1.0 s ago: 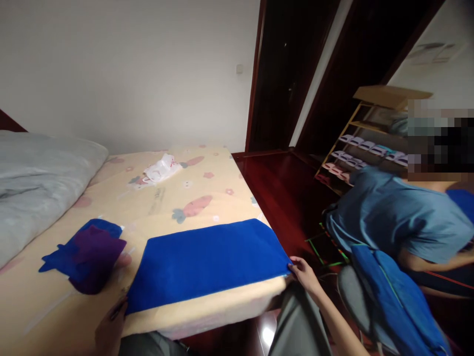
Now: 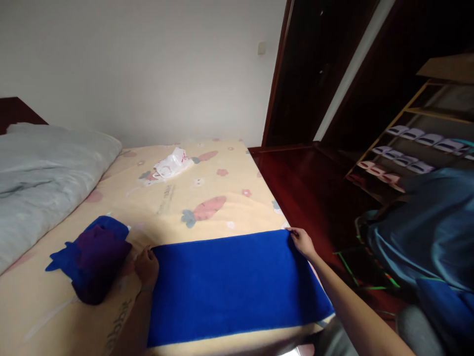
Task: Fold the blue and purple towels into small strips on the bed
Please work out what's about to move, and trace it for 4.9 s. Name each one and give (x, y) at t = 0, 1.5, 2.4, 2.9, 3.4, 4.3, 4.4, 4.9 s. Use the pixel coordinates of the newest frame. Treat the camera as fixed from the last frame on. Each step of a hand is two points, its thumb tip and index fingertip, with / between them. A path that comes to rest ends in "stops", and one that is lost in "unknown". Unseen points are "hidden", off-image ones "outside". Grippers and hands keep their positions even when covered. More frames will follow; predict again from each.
blue towel: (233, 285) (225, 281) (201, 295) (179, 303) (167, 300) (243, 316) (235, 295) (230, 266)
left hand: (152, 248)/(152, 242) (340, 315)/(332, 299) (170, 335)/(161, 323) (137, 333)/(138, 339) (101, 348)/(105, 338) (177, 251)/(175, 249) (190, 227)/(191, 225) (194, 308)/(190, 318)
right hand: (291, 230)/(288, 227) (295, 235)/(295, 234) (189, 238)/(187, 235) (154, 254)/(151, 256) (176, 226)/(176, 223) (305, 254)/(301, 243) (274, 229)/(272, 223) (270, 303)/(276, 311)

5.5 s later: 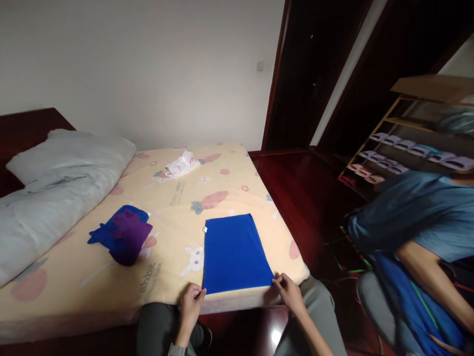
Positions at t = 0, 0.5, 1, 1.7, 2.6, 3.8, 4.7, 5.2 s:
left hand: (206, 287)/(201, 295) (231, 294)/(236, 276) (206, 293)/(216, 283) (208, 269)/(208, 270) (205, 271)/(203, 260) (214, 282)/(218, 265) (201, 283)/(211, 276) (204, 277)/(206, 272)
right hand: (274, 279)/(278, 286) (248, 293)/(240, 274) (274, 284)/(263, 276) (269, 261)/(267, 261) (269, 263)/(266, 257) (259, 275)/(253, 259) (274, 276)/(262, 269) (271, 270)/(266, 266)

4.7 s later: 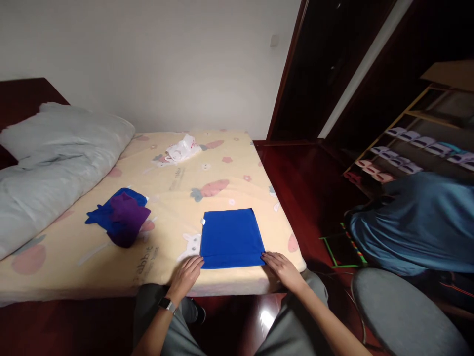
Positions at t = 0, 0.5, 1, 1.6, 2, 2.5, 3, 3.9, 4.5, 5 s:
left hand: (197, 268)/(207, 261) (200, 262)/(202, 258) (203, 258)/(201, 248) (226, 265)/(230, 249) (222, 268)/(225, 251) (201, 262)/(210, 250) (199, 258)/(207, 250) (207, 250)/(203, 239) (220, 253)/(223, 239) (218, 257)/(221, 242)
right hand: (271, 265)/(259, 258) (268, 260)/(263, 255) (267, 252)/(263, 249) (250, 262)/(246, 247) (252, 263)/(252, 245) (261, 260)/(255, 245) (267, 257)/(258, 248) (265, 245)/(263, 240) (252, 249)/(249, 238) (255, 254)/(252, 239)

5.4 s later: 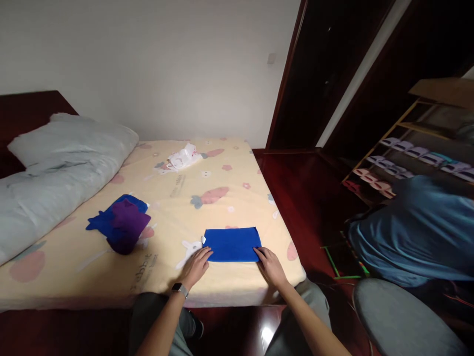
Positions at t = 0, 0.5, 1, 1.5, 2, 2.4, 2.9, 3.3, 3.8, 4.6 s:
blue towel: (231, 244) (231, 239) (231, 238) (231, 234) (231, 235) (233, 230) (231, 228) (231, 226) (231, 229) (237, 240)
left hand: (204, 261)/(214, 252) (204, 245)/(204, 239) (203, 241)/(205, 235) (228, 250)/(232, 237) (210, 244)/(218, 233) (207, 230)/(208, 226) (210, 225)/(208, 229) (207, 225)/(206, 227) (208, 226)/(206, 228) (213, 234)/(209, 234)
right hand: (261, 261)/(254, 248) (261, 242)/(257, 245) (261, 236)/(259, 239) (235, 247)/(231, 234) (254, 245)/(247, 232) (258, 232)/(256, 228) unknown

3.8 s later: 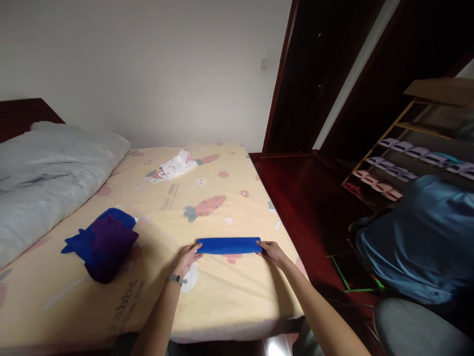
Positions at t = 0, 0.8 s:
blue towel: (229, 245) (237, 260)
left hand: (203, 243)/(201, 245) (208, 253)/(204, 252)
right hand: (256, 240)/(260, 246) (267, 259)/(271, 263)

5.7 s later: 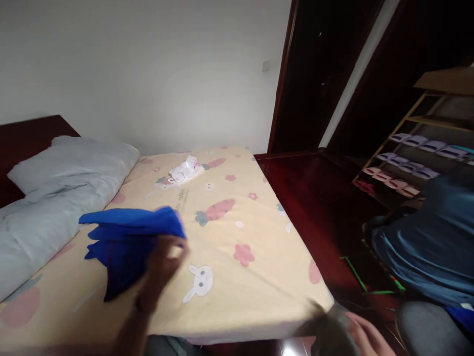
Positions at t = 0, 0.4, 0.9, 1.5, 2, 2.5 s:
blue towel: (144, 229) (265, 297) (264, 295) (232, 303) outside (250, 320)
left hand: (184, 243)/(183, 246) (253, 329)/(254, 320) (239, 267)/(239, 267) (257, 346)/(268, 355) outside (175, 282)/(169, 275)
right hand: (342, 308)/(340, 308) (270, 298)/(273, 315) (297, 301)/(294, 316) outside outside (342, 292)/(344, 287)

